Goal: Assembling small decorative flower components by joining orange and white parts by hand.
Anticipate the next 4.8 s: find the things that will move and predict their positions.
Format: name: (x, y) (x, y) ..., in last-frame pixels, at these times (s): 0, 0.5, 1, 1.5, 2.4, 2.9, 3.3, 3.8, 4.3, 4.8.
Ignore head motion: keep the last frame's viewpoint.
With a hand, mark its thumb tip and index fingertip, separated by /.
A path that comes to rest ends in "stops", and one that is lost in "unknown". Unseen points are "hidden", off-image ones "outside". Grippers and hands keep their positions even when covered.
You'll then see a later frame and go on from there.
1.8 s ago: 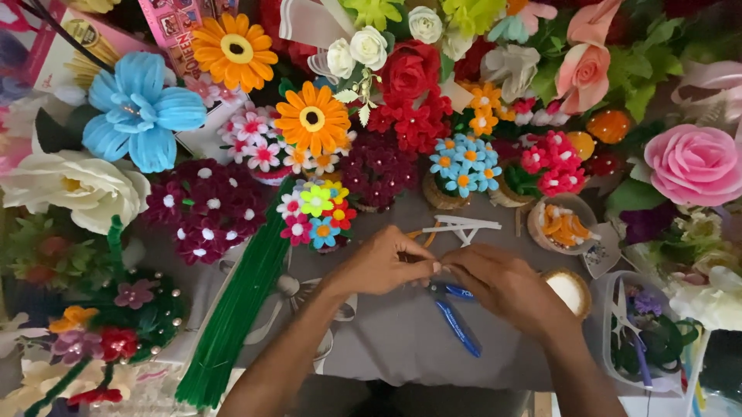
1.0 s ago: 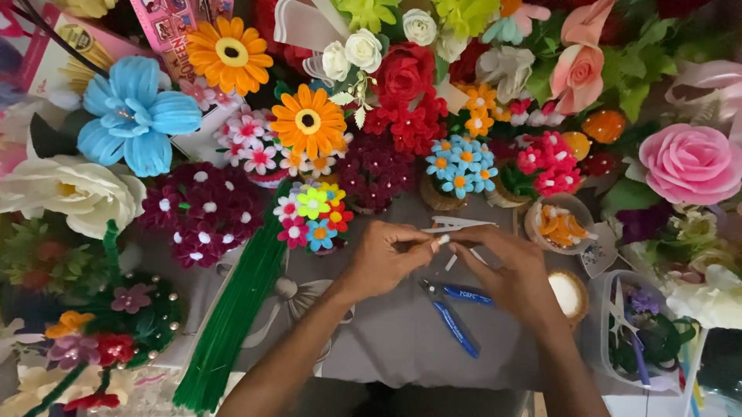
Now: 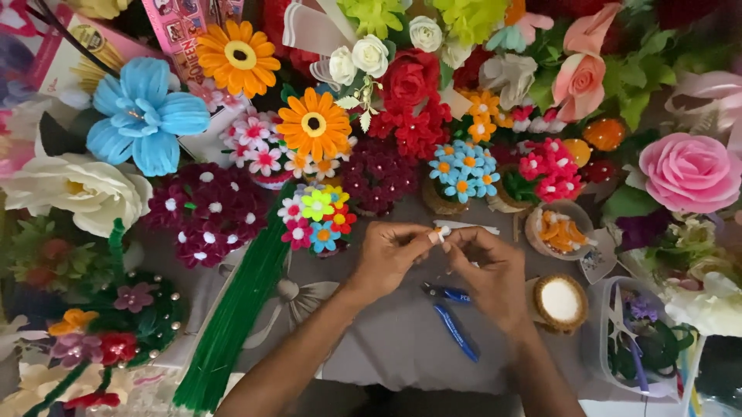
orange and white pipe-cleaner petal: (439, 234) (451, 250) (443, 310) (443, 287) (442, 249) (441, 251) (440, 253) (443, 224) (451, 238) (448, 238)
left hand: (433, 237)/(438, 241) (438, 252)/(444, 253) (440, 309)/(437, 311) (435, 268)/(426, 273) (441, 249)/(448, 256) (439, 255)/(443, 261) (436, 256)/(437, 263) (444, 238)/(440, 230) (447, 244)/(449, 242) (443, 243)/(446, 248)
right hand: (445, 246)/(445, 247) (448, 259)/(450, 258) (442, 301)/(444, 304) (438, 288)/(443, 275) (452, 246)/(446, 249) (447, 256)/(442, 254) (452, 255)/(445, 253) (444, 252)/(444, 253) (459, 238)/(454, 238) (455, 240)/(448, 236)

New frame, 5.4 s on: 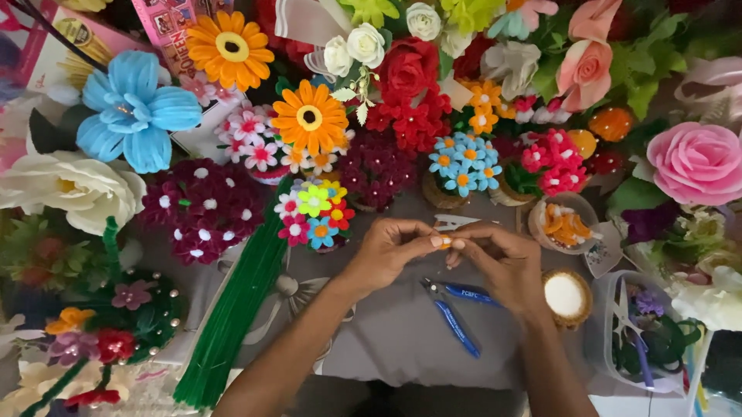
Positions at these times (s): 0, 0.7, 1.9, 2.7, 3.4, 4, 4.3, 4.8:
orange and white pipe-cleaner petal: (444, 242) (447, 233) (453, 227) (455, 233) (456, 238) (458, 235) stops
left hand: (442, 243)/(440, 251) (439, 235)/(440, 232) (444, 230)/(441, 228) (457, 242)/(453, 238) (446, 239)/(448, 236) (454, 239)/(453, 237) (448, 239)/(451, 236) (449, 234)/(453, 230)
right hand: (450, 245)/(448, 237) (461, 231)/(454, 232) (456, 233)/(449, 232) (454, 242)/(451, 237) (450, 248)/(445, 243) (450, 241)/(447, 240) stops

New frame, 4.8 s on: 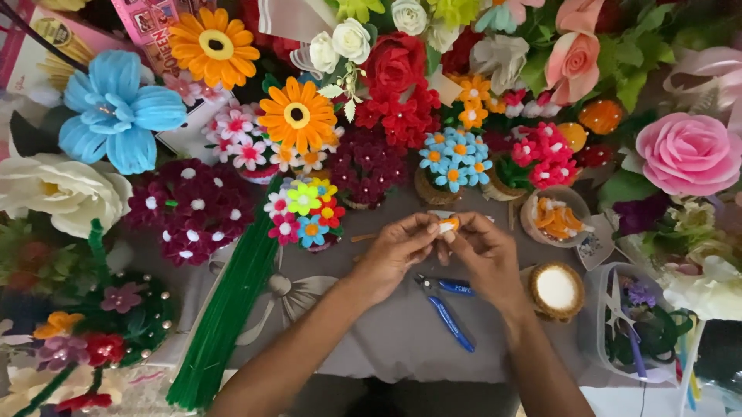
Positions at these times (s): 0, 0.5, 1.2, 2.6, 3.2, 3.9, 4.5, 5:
orange and white pipe-cleaner petal: (449, 225) (453, 231) (456, 232) (446, 234) (442, 228) (442, 231) (437, 237) (439, 231)
left hand: (442, 229)/(446, 226) (454, 240)/(452, 237) (454, 242)/(453, 241) (443, 234)/(444, 234) (440, 230)/(442, 230) (436, 231)/(435, 237) (434, 235)/(432, 243) (439, 232)/(438, 237)

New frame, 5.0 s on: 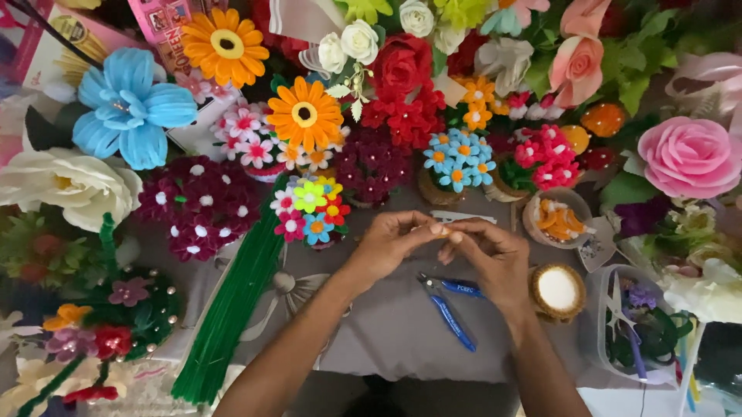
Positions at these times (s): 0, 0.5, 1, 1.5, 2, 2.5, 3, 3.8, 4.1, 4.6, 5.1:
right hand: (452, 236)/(447, 230) (453, 234)/(447, 239) (462, 225)/(451, 231) (457, 228)/(450, 236) (458, 228)/(450, 232) (463, 225)/(450, 229) (447, 238)/(445, 238) (445, 235)/(448, 224) (449, 233)/(448, 233) (455, 231)/(449, 231) (450, 237)/(449, 241)

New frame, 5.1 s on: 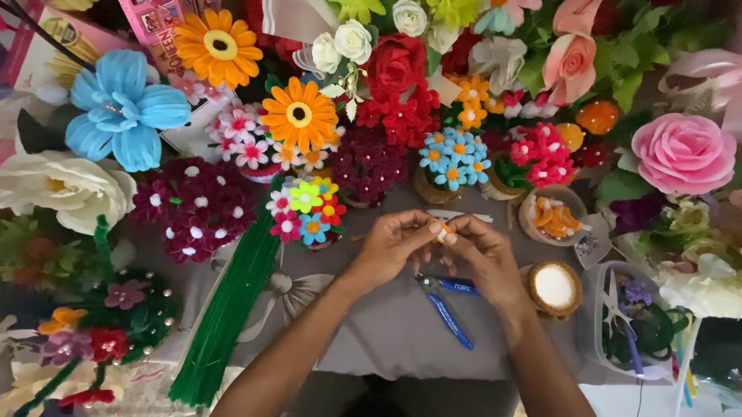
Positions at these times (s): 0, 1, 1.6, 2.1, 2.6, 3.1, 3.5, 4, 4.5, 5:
left hand: (439, 227)/(439, 232) (437, 228)/(438, 231) (434, 225)/(438, 228) (434, 224)/(438, 228) (437, 223)/(437, 226) (433, 226)/(437, 232) (426, 221)/(432, 229) (431, 221)/(437, 224) (426, 214)/(432, 236) (423, 238)/(415, 237)
right hand: (445, 235)/(445, 239) (451, 227)/(445, 228) (449, 225)/(442, 232) (452, 226)/(446, 232) (452, 225)/(447, 227) (448, 229)/(448, 235) (449, 230)/(444, 236) (452, 230)/(446, 229) (451, 242)/(450, 242) (578, 229)/(585, 221)

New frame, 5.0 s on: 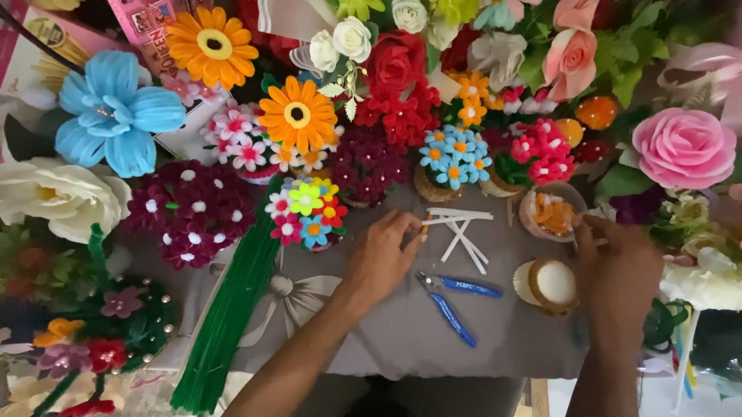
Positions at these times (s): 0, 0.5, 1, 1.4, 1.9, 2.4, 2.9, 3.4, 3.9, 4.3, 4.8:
short white pipe cleaner: (446, 220) (446, 220) (434, 218) (432, 225) (429, 240) (427, 230) (446, 227) (436, 218) (433, 217) (433, 218) (427, 230)
left hand: (424, 237)/(417, 236) (414, 240)/(412, 227) (438, 221)/(439, 209) (433, 217)/(428, 208) (430, 216)/(426, 207) (413, 202)/(413, 195) (431, 217)/(430, 208) (436, 218)/(433, 207) (437, 221)/(434, 209) (438, 222)/(435, 212) (426, 210)/(422, 208)
right hand: (579, 225)/(586, 217) (451, 239)/(453, 233) (451, 225)/(443, 219) (433, 238)/(429, 230) (428, 246)/(422, 241) (440, 252)/(438, 244) (466, 220)/(468, 220) (436, 226)/(439, 215) (437, 228)/(433, 216) (435, 230)/(430, 222) (425, 244)/(432, 220)

